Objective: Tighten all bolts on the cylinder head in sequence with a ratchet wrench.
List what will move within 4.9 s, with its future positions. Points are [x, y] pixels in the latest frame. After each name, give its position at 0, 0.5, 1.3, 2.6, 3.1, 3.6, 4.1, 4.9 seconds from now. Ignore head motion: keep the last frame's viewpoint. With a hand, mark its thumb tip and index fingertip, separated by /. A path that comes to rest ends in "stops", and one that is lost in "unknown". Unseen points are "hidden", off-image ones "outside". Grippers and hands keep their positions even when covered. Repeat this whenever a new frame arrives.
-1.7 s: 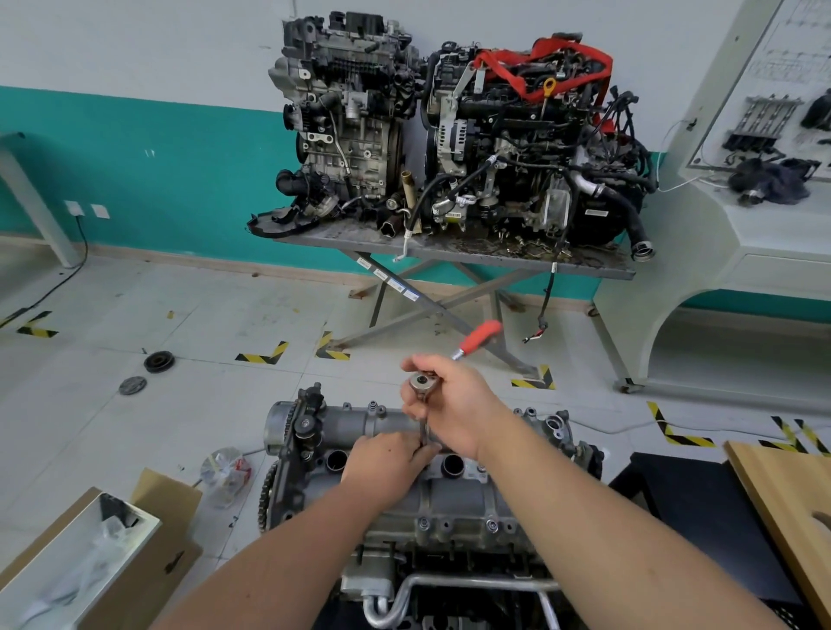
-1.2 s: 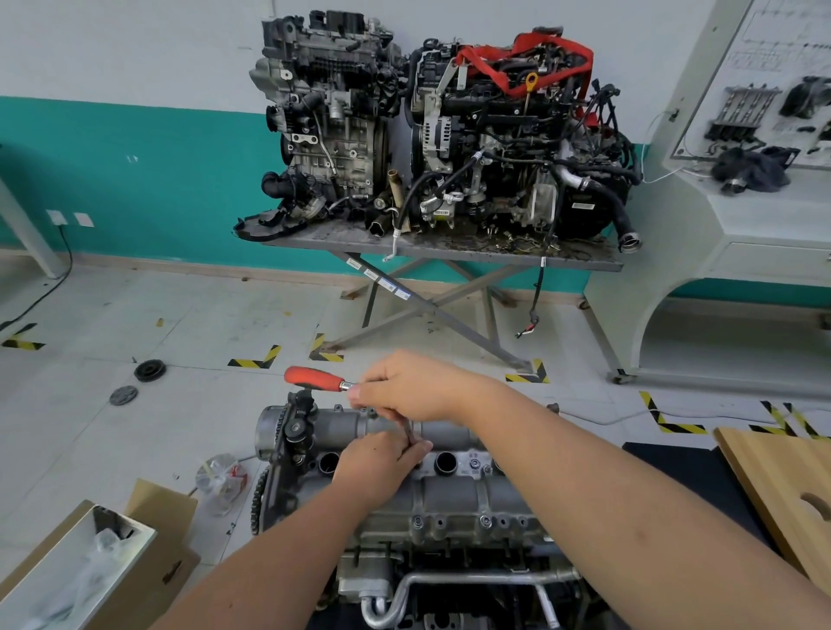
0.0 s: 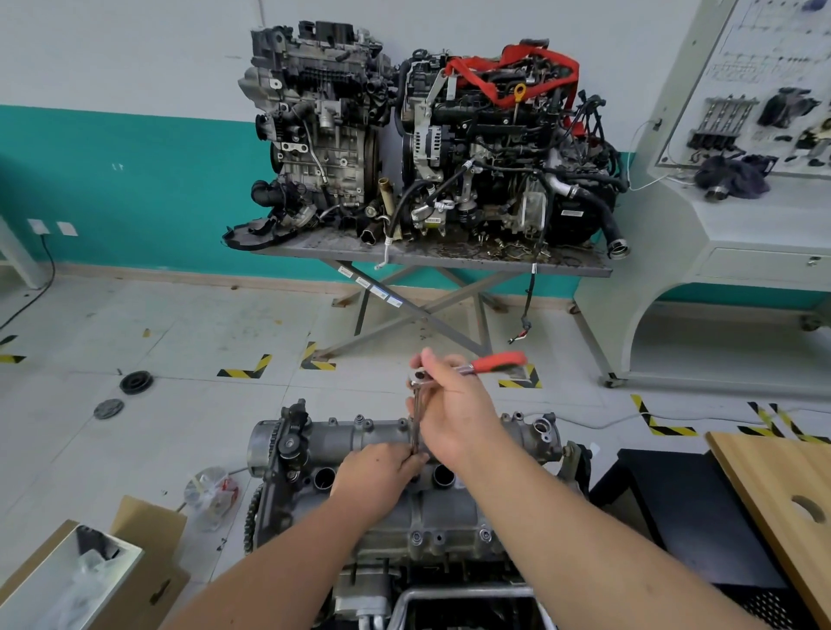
red-handled ratchet wrench with extension: [465, 369] [394, 395] [462, 402] [420, 414] [375, 386] [434, 359] [395, 416] [445, 370]
right hand: [418, 353]/[427, 365] [404, 391]/[395, 375] [412, 362]/[398, 354] [395, 380]/[383, 360] [376, 385]/[380, 343] [395, 370]/[391, 377] [403, 383]/[382, 363] [394, 372]/[393, 382]

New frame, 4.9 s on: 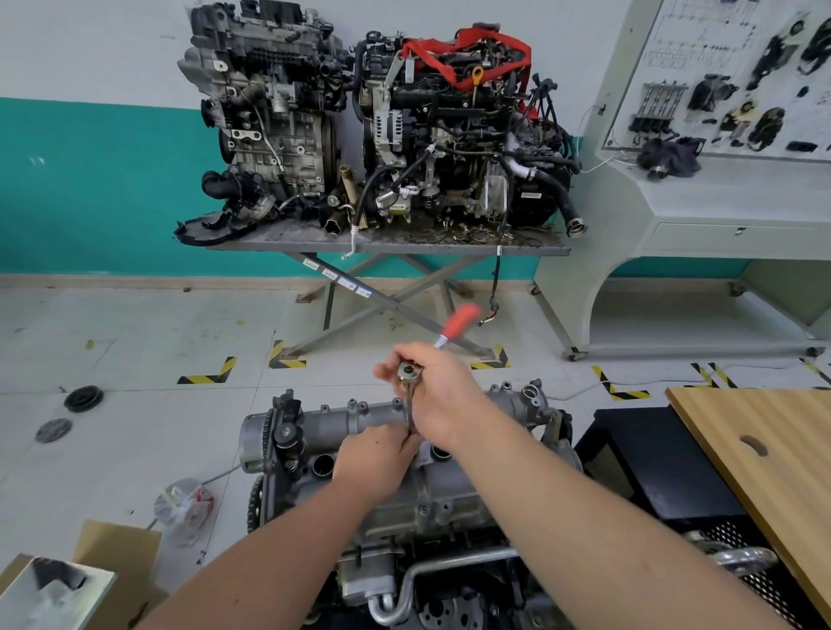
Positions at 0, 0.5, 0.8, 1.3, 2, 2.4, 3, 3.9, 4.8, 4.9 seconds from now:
red-handled ratchet wrench with extension: [440, 343] [380, 399] [363, 358] [476, 361] [365, 377] [403, 333] [386, 400] [441, 331] [366, 374] [381, 344]
left hand: [418, 428]/[401, 454] [404, 426]/[407, 441] [418, 422]/[401, 453] [419, 424]/[399, 457] [407, 427]/[405, 438] [422, 428]/[401, 455] [409, 427]/[406, 442] [421, 425]/[405, 449] [411, 425]/[406, 437] [422, 426]/[405, 450]
right hand: [392, 348]/[394, 357] [391, 368]/[377, 347] [380, 357]/[393, 339] [417, 343]/[412, 343] [363, 383]/[364, 332] [402, 350]/[400, 361] [407, 372]/[381, 352] [412, 338]/[414, 341] [369, 369]/[373, 344] [390, 341]/[409, 356]

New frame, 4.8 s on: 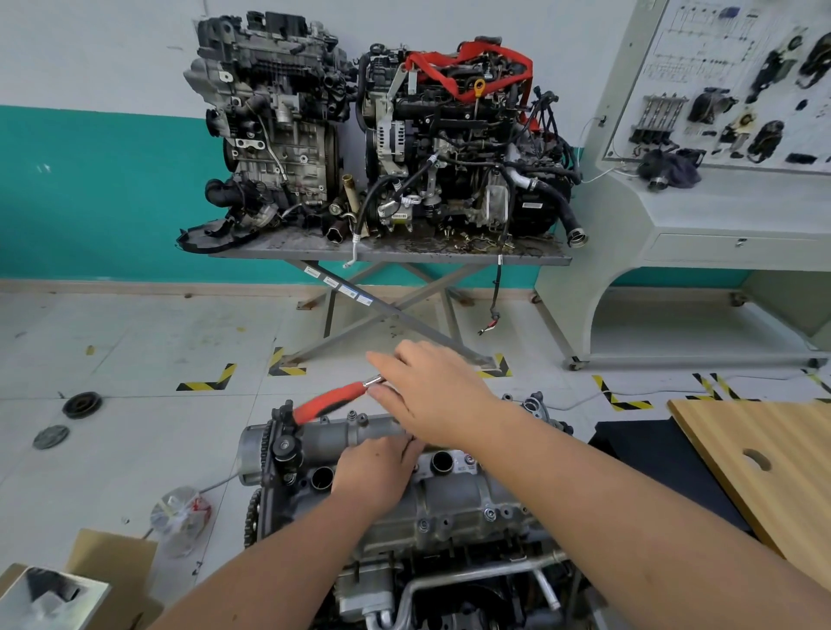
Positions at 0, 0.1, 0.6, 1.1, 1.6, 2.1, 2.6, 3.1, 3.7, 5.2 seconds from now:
red-handled ratchet wrench with extension: [366, 386] [382, 356] [466, 382] [373, 394] [421, 344] [388, 408] [371, 398] [470, 367] [421, 408] [397, 341]
left hand: [411, 438]/[406, 450] [422, 439]/[405, 463] [419, 436]/[397, 469] [403, 441]/[402, 458] [423, 439]/[404, 466] [409, 438]/[408, 452] [416, 435]/[403, 457] [420, 436]/[398, 467] [399, 454]/[393, 466] [420, 437]/[401, 461]
right hand: [370, 382]/[374, 356] [391, 354]/[409, 369] [423, 350]/[413, 347] [381, 390]/[377, 354] [399, 362]/[397, 368] [410, 386]/[382, 363] [383, 390]/[369, 366] [420, 349]/[424, 349] [397, 372]/[389, 366] [417, 349]/[405, 368]

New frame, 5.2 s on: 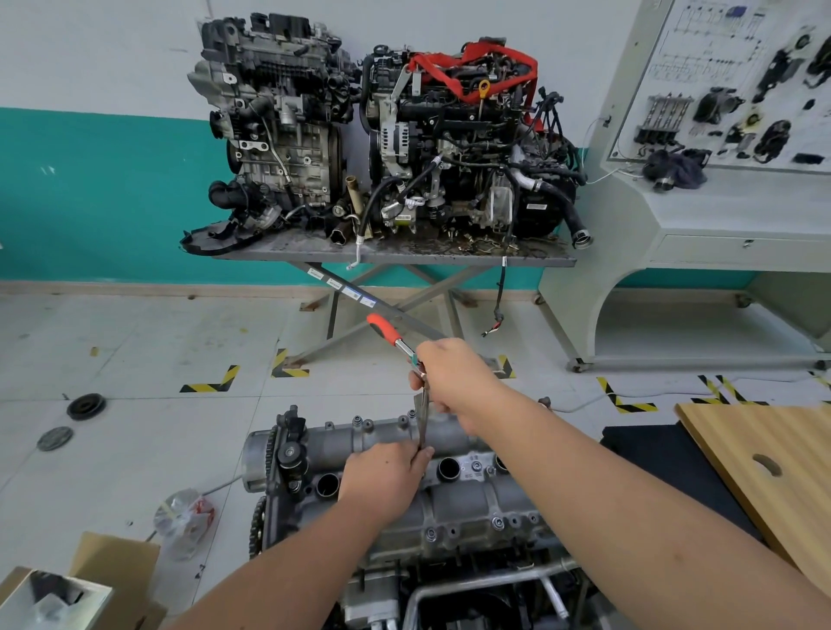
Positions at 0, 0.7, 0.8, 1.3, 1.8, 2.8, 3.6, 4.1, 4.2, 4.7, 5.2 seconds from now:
red-handled ratchet wrench with extension: [404, 347] [427, 348] [431, 346] [458, 359] [380, 377] [416, 348] [458, 383] [457, 361] [432, 358] [362, 401] [364, 397]
right hand: [424, 355]/[412, 374] [414, 366]/[419, 372] [413, 361]/[416, 365] [414, 362]/[425, 371] [385, 399]/[382, 406] [402, 365]/[396, 366] [423, 357]/[409, 353] [406, 369]/[402, 367] [400, 376]/[401, 378] [371, 413]/[367, 421] [361, 409]/[363, 409]

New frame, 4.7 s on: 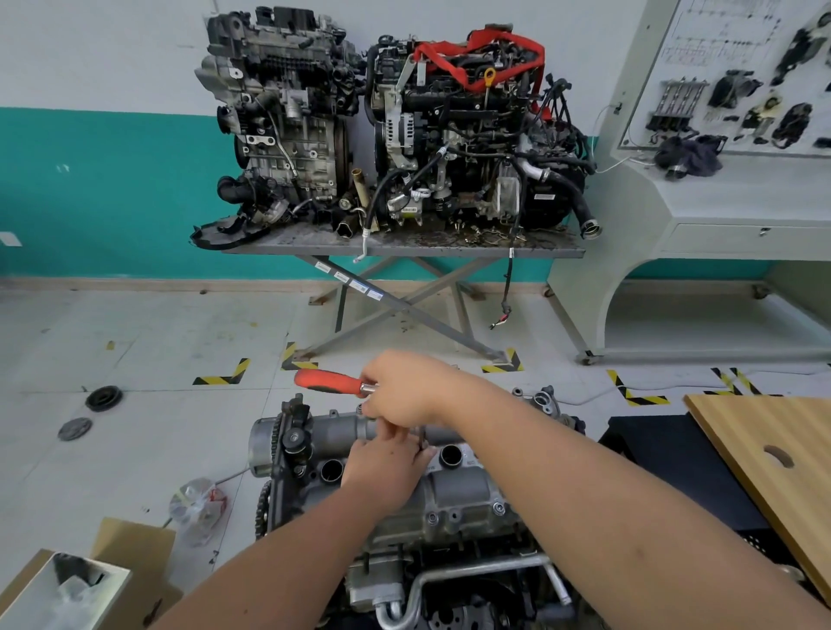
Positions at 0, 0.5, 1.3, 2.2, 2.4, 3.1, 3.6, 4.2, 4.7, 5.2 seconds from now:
red-handled ratchet wrench with extension: [365, 388] [367, 385] [372, 387] [438, 397] [400, 405] [403, 346] [428, 410] [365, 373] [450, 348] [469, 365]
left hand: [427, 447]/[413, 445] [430, 442]/[414, 464] [431, 441]/[421, 454] [411, 441]/[408, 455] [408, 444]/[406, 428] [433, 432]/[408, 464] [411, 439]/[408, 459] [430, 432]/[413, 456] [402, 377]/[410, 347] [422, 382]/[450, 360]
right hand: [372, 399]/[369, 407] [362, 395]/[364, 395] [402, 388]/[364, 391] [393, 372]/[382, 352] [395, 382]/[379, 361] [397, 365]/[393, 371] [396, 379]/[380, 357] [374, 366]/[397, 389] [412, 358]/[404, 355] [425, 388]/[403, 376]

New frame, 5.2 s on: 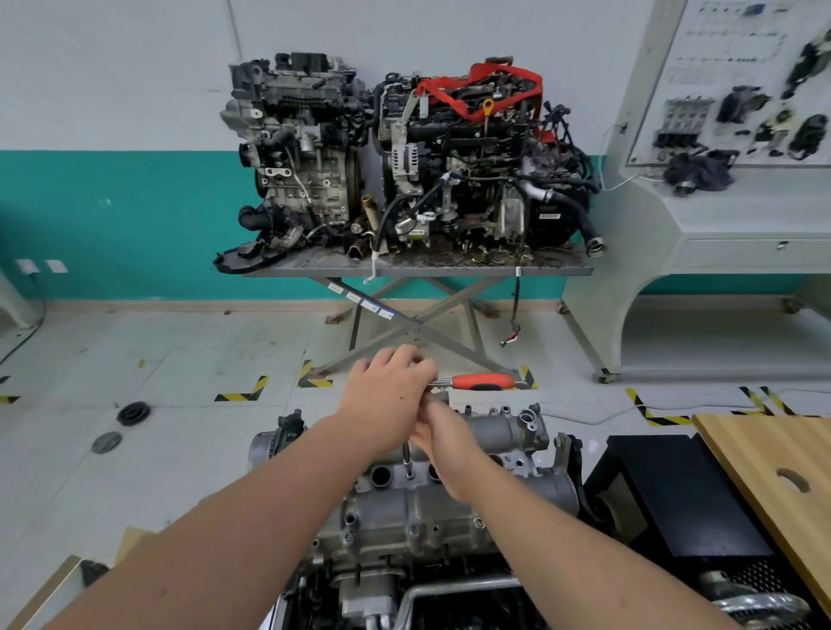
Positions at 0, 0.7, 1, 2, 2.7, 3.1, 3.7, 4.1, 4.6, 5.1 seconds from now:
red-handled ratchet wrench with extension: [447, 382] [370, 418] [347, 376] [369, 395] [462, 402] [389, 421] [405, 359] [444, 413] [355, 390] [414, 357]
left hand: [402, 399]/[429, 377] [391, 373]/[414, 365] [378, 371]/[388, 377] [398, 368]/[424, 371] [436, 398]/[426, 404] [421, 381]/[430, 365] [413, 374]/[412, 387] [438, 399]/[422, 404] [384, 365]/[417, 370] [415, 369]/[409, 386]
right hand: [405, 403]/[385, 393] [399, 438]/[399, 457] [394, 448]/[403, 462] [406, 451]/[411, 469] [403, 454]/[414, 476] [406, 452]/[403, 464] [398, 453]/[409, 472] [407, 449]/[409, 462] [401, 451]/[409, 470] [397, 454]/[407, 471]

